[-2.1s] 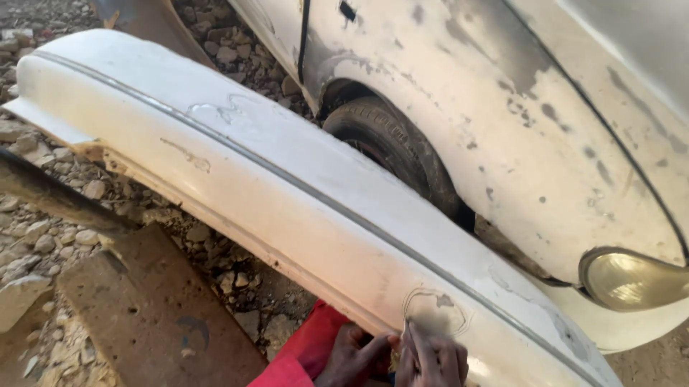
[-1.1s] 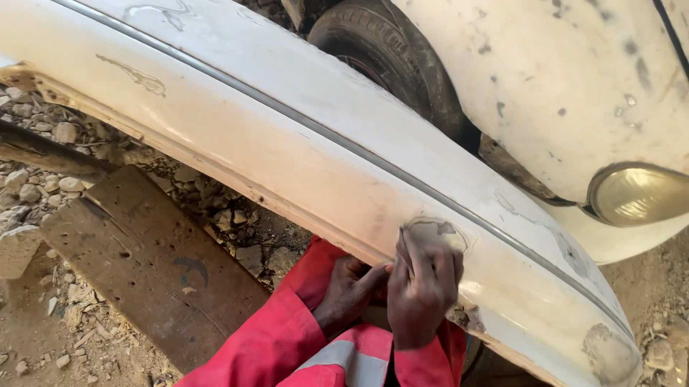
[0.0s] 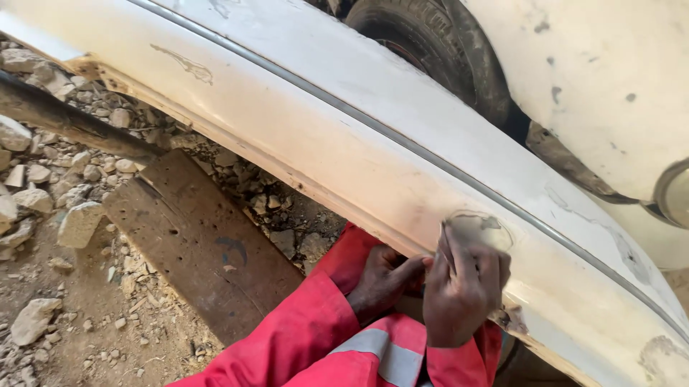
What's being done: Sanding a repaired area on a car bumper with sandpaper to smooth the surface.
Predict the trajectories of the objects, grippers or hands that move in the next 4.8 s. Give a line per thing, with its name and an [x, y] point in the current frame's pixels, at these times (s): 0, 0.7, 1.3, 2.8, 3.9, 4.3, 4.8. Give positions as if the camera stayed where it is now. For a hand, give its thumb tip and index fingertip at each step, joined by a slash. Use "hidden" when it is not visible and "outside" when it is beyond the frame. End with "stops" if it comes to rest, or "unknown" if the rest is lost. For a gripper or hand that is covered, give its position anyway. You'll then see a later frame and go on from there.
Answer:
small folded piece of sandpaper: [447, 243] [444, 251] [456, 217] [454, 215] [461, 215] [462, 215] [452, 225]
left hand: [429, 259]/[414, 277] [426, 259]/[423, 270] [434, 255]/[430, 269] [426, 256]/[410, 276] [428, 260]/[421, 276] stops
right hand: [445, 231]/[449, 225] [447, 238]/[447, 231] [460, 200]/[455, 203] [459, 203]/[456, 199] [464, 198]/[461, 201] [464, 201]/[462, 202] [458, 213]/[453, 212]

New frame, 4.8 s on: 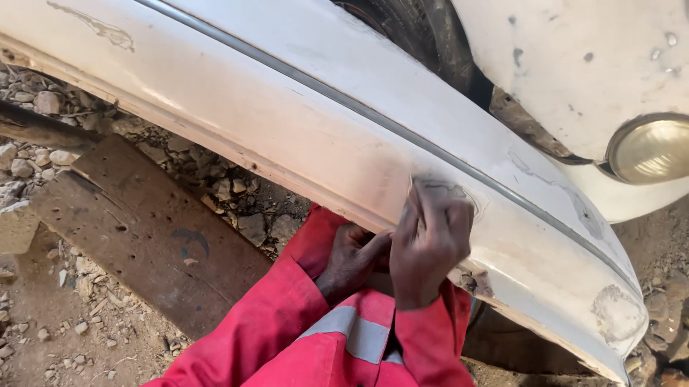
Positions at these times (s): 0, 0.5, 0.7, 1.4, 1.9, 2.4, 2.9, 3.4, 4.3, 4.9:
small folded piece of sandpaper: [416, 199] [417, 203] [458, 176] [455, 248] [446, 253] [448, 247] [433, 246] [450, 248] [441, 252] [413, 240]
right hand: [420, 186]/[416, 185] [422, 189]/[417, 191] [446, 159]/[449, 155] [450, 234]/[450, 229] [456, 245]/[441, 236] [447, 234]/[445, 231] [433, 236]/[432, 233] [467, 242]/[452, 231] [450, 243]/[441, 239] [433, 237]/[415, 230]

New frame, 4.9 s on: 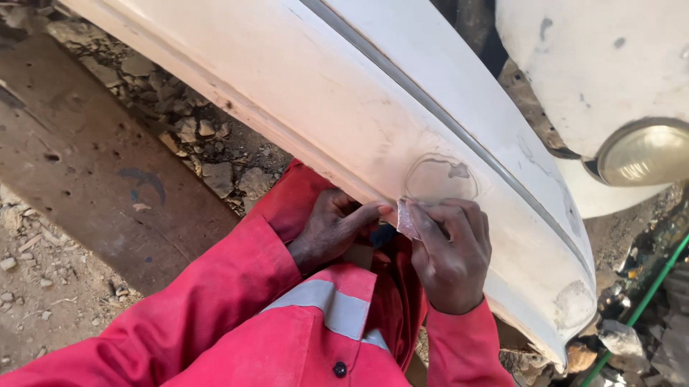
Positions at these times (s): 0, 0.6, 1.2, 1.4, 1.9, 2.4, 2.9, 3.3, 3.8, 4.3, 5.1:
small folded piece of sandpaper: [408, 219] [429, 239] [431, 236] [406, 212] [403, 216] [399, 217] [408, 211] [412, 222] [416, 229] [423, 232] [409, 212]
left hand: [388, 208]/[382, 222] [385, 210]/[374, 228] [384, 209]/[376, 226] [390, 210]/[379, 226] [390, 211]/[382, 224] [390, 210]/[381, 224] [384, 208]/[381, 223] [386, 208]/[369, 230] [389, 210]/[379, 226] [387, 210]/[375, 228] [391, 212]/[381, 228]
right hand: [430, 219]/[412, 209] [445, 230]/[432, 220] [451, 234]/[431, 218] [413, 196]/[400, 196] [408, 200]/[399, 204] [404, 201]/[396, 206] [407, 197]/[411, 192] [410, 208]/[414, 204] [423, 216]/[414, 218] [426, 222]/[425, 216] [419, 197]/[409, 198]

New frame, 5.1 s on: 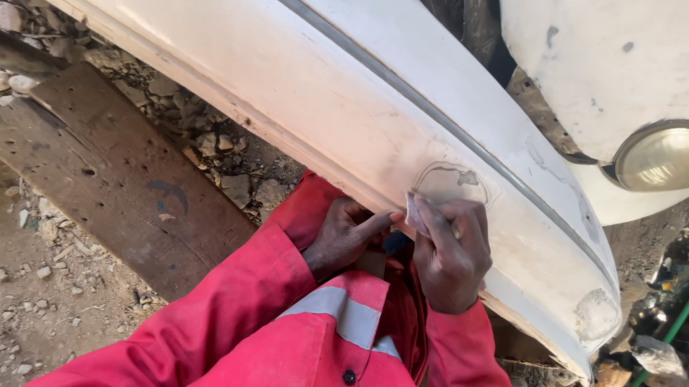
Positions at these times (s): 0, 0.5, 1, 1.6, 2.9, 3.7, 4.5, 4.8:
small folded piece of sandpaper: [416, 214] [411, 207] [409, 216] [406, 215] [437, 236] [432, 234] [406, 223] [445, 242]
right hand: [425, 199]/[416, 200] [417, 192]/[411, 196] [414, 203]/[409, 204] [405, 202]/[408, 197] [433, 224]/[435, 219] [435, 224]/[433, 216] [415, 213]/[410, 205] [440, 229]/[446, 227]

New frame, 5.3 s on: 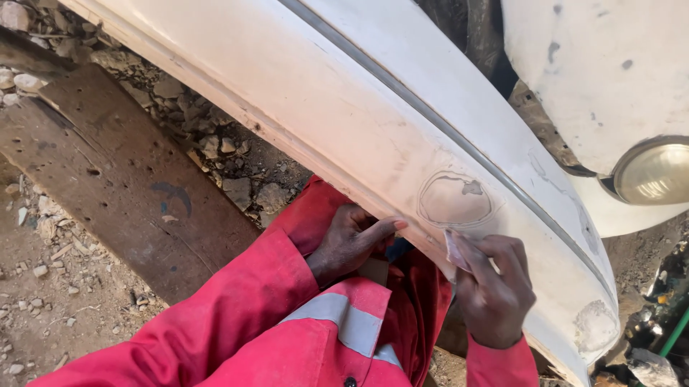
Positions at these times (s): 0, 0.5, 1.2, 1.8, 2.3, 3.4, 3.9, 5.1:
small folded piece of sandpaper: [455, 250] [432, 239] [446, 249] [440, 248] [437, 243] [428, 229] [425, 220] [429, 224]
right hand: [452, 237]/[456, 231] [447, 235]/[439, 221] [456, 239]/[446, 238] [448, 237]/[441, 239] [434, 228]/[437, 226] [432, 214]/[428, 215] [430, 203]/[426, 201] [431, 208]/[427, 209]

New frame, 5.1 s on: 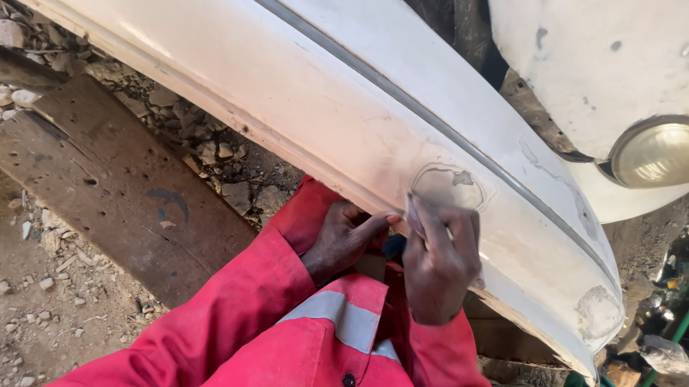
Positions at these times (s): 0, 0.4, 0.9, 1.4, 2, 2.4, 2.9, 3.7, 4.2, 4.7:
small folded piece of sandpaper: [415, 215] [405, 195] [411, 202] [419, 214] [418, 220] [419, 218] [415, 217] [433, 237] [443, 243] [443, 238]
right hand: [415, 198]/[411, 200] [413, 182]/[407, 173] [417, 182]/[409, 184] [422, 196]/[416, 199] [418, 203]/[422, 201] [423, 199]/[417, 202] [418, 199]/[415, 201] [428, 222]/[432, 221] [440, 227]/[444, 227] [447, 226]/[441, 224]

